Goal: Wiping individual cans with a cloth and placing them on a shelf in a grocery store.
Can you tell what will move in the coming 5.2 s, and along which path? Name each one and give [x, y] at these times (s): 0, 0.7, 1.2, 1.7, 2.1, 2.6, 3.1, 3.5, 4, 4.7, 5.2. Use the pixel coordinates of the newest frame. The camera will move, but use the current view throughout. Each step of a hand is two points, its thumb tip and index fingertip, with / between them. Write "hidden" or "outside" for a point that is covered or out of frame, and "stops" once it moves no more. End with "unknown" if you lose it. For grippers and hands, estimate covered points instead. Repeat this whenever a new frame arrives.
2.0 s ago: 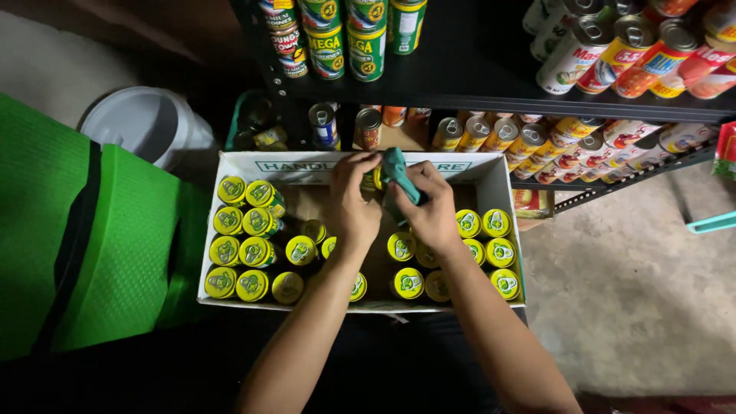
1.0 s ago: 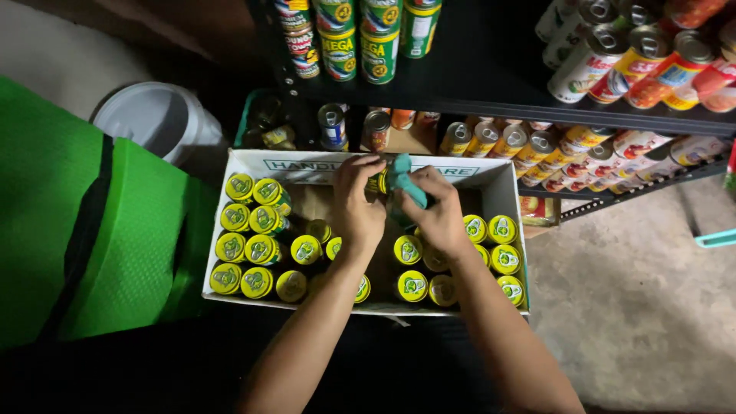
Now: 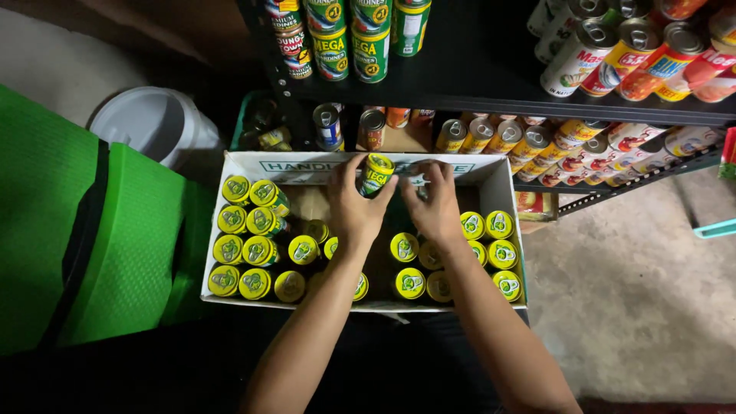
teal cloth: [412, 187] [413, 202] [413, 244] [413, 244] [413, 244] [393, 211] [386, 234] [388, 196] [407, 217] [407, 206] [398, 203]
green sardine can with yellow lid: [375, 175] [399, 168] [435, 90] [427, 73] [428, 70] [414, 81] stops
green sardine can with yellow lid: [358, 286] [358, 286] [358, 286] [358, 286] [358, 286] [358, 286] [360, 290] [383, 219] [387, 216] [392, 206] [384, 205]
left hand: [395, 180]/[368, 155] [408, 179]/[379, 163] [418, 129]/[408, 100] [423, 143]/[409, 98] [414, 146]/[411, 103] [398, 268]/[380, 252] [388, 305]/[373, 279] [384, 221]/[364, 181] [380, 184]/[391, 183] [382, 190]/[387, 189] [372, 181]/[381, 185]
right hand: [404, 179]/[412, 177] [400, 200]/[418, 153] [413, 117]/[452, 66] [414, 109]/[446, 54] [412, 106]/[451, 51] [408, 222]/[399, 201] [394, 234]/[397, 216] [397, 187]/[393, 185] [395, 210]/[398, 205] [390, 200]/[398, 183] [384, 205]/[390, 190]

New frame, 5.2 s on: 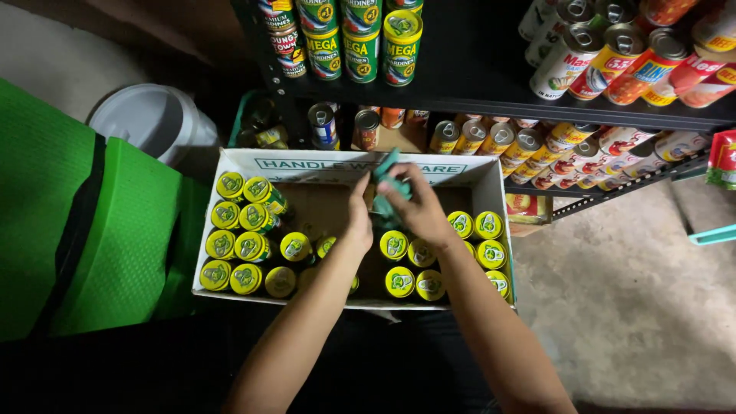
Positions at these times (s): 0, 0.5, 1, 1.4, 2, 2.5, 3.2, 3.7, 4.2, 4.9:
teal cloth: [390, 187] [394, 196] [395, 199] [393, 199] [391, 204] [392, 206] [390, 215] [394, 221] [397, 216] [396, 204]
green sardine can with yellow lid: [378, 195] [381, 184] [383, 184] [378, 183] [373, 180] [381, 183] [376, 181] [374, 189] [376, 185] [365, 186]
left hand: [366, 170]/[375, 175] [368, 162]/[380, 170] [366, 164]/[379, 174] [368, 150]/[367, 167] [367, 153]/[376, 167] [377, 158]/[375, 168] [368, 161]/[370, 173] [365, 164]/[376, 177] [372, 165]/[385, 177] [350, 168]/[372, 177]
right hand: [376, 191]/[383, 176] [382, 187]/[391, 181] [379, 188]/[390, 181] [372, 199]/[391, 180] [370, 199]/[386, 189] [376, 198]/[390, 195] [373, 210]/[389, 203] [374, 215]/[391, 207] [378, 210]/[392, 206] [380, 208]/[386, 196]

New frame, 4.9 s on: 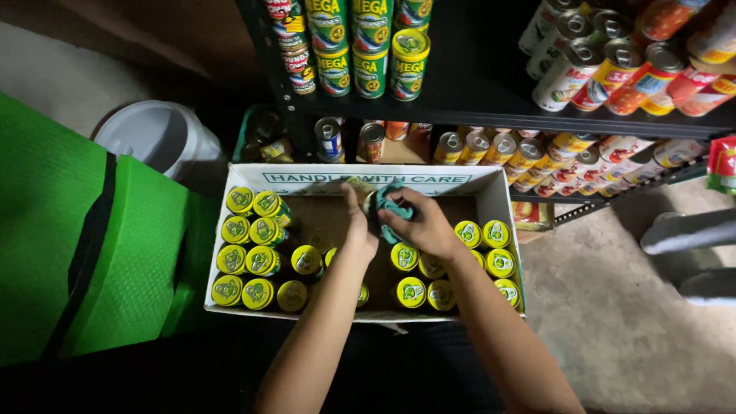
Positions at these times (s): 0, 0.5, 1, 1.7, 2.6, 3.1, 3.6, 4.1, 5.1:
teal cloth: [393, 213] [397, 212] [397, 217] [408, 199] [402, 195] [401, 197] [402, 196] [403, 193] [410, 219]
green sardine can with yellow lid: [362, 195] [361, 194] [361, 193] [367, 192] [375, 196] [375, 195] [377, 195] [380, 190] [391, 181]
left hand: [347, 179]/[369, 186] [359, 177]/[359, 191] [352, 178]/[346, 191] [384, 196]/[359, 171] [384, 210]/[386, 180] [384, 212]/[385, 181] [385, 209]/[387, 181] [385, 209]/[384, 178] [403, 189]/[378, 171]
right hand: [378, 217]/[383, 205] [387, 213]/[387, 205] [387, 213]/[386, 205] [402, 193]/[398, 183] [393, 200]/[387, 190] [394, 201]/[390, 192] [396, 198]/[392, 189] [399, 199]/[395, 189] [395, 211]/[402, 171]

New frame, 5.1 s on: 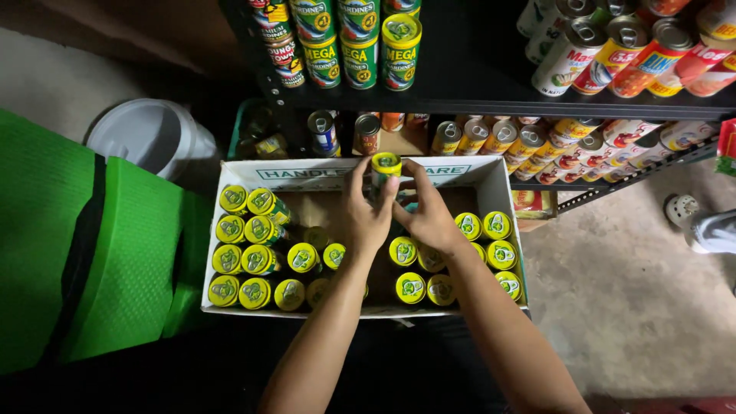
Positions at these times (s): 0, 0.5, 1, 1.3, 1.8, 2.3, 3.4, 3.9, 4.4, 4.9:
teal cloth: [407, 210] [405, 222] [402, 233] [402, 233] [402, 233] [402, 233] [392, 214] [382, 204] [388, 196] [390, 202]
green sardine can with yellow lid: [384, 173] [380, 183] [391, 192] [403, 177] [415, 47] [413, 41] [393, 73] stops
green sardine can with yellow lid: [316, 238] hidden hidden hidden hidden hidden [347, 227] [361, 205] [370, 205] [376, 214]
left hand: [398, 180]/[372, 162] [365, 178]/[368, 170] [393, 173]/[380, 165] [429, 169]/[399, 132] [407, 72]/[366, 32] [411, 124]/[397, 85] [354, 236]/[356, 234] [366, 186]/[350, 177] [355, 185]/[370, 188] [374, 192]/[383, 197]
right hand: [391, 202]/[397, 161] [385, 204]/[395, 168] [398, 213]/[412, 186] [412, 188]/[421, 152] [403, 76]/[431, 21] [403, 82]/[430, 36] [388, 220]/[388, 199] [371, 190]/[372, 180] [381, 191]/[391, 173] [389, 202]/[393, 182]

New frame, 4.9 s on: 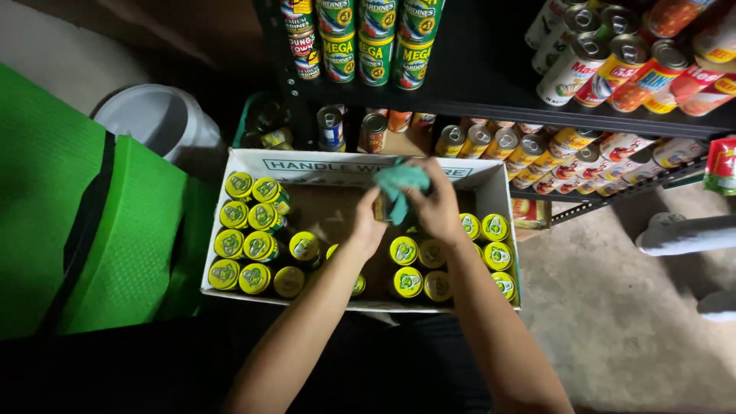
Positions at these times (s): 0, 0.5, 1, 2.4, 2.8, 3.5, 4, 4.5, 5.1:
teal cloth: [399, 187] [414, 190] [407, 199] [415, 193] [406, 201] [419, 193] [410, 197] [405, 202] [392, 212]
green sardine can with yellow lid: [382, 204] [392, 208] [388, 212] [390, 208] [388, 202] [393, 210] [392, 203] [387, 193] [369, 182]
left hand: [381, 182]/[389, 188] [386, 180]/[390, 186] [385, 180]/[393, 190] [379, 181]/[396, 187] [382, 176]/[392, 181] [386, 184]/[395, 189] [384, 185]/[392, 200] [375, 168]/[391, 190] [365, 171]/[365, 178]
right hand: [397, 189]/[403, 169] [409, 190]/[416, 169] [403, 201]/[410, 179] [407, 197]/[418, 176] [405, 205]/[412, 182] [412, 195]/[421, 174] [406, 201]/[414, 178] [405, 210]/[410, 183] [392, 223]/[396, 193]

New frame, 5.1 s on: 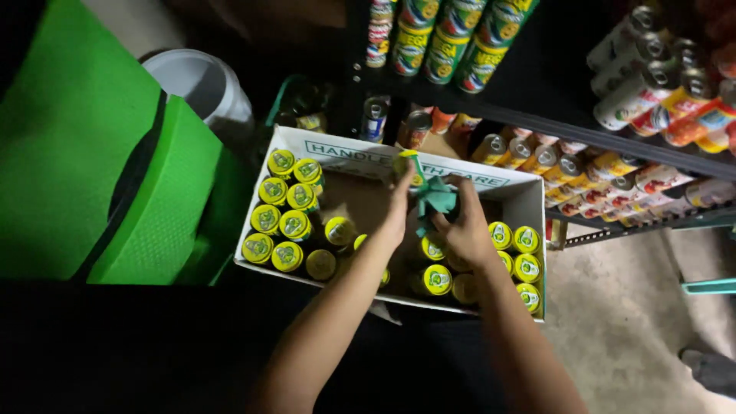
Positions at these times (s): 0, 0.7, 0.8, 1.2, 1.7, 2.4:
teal cloth: [436, 202] [403, 156] stops
green sardine can with yellow lid: [409, 169] [437, 173] [445, 175] [451, 195] outside outside
left hand: [413, 157]/[403, 164] [456, 195]/[436, 174] [461, 205]/[435, 180] [476, 210]/[443, 203] [438, 282]/[438, 265] [384, 290]/[391, 269]
right hand: [432, 213]/[441, 184] [428, 204]/[442, 153] [431, 203]/[441, 153] [463, 228]/[458, 176] [594, 50]/outside outside

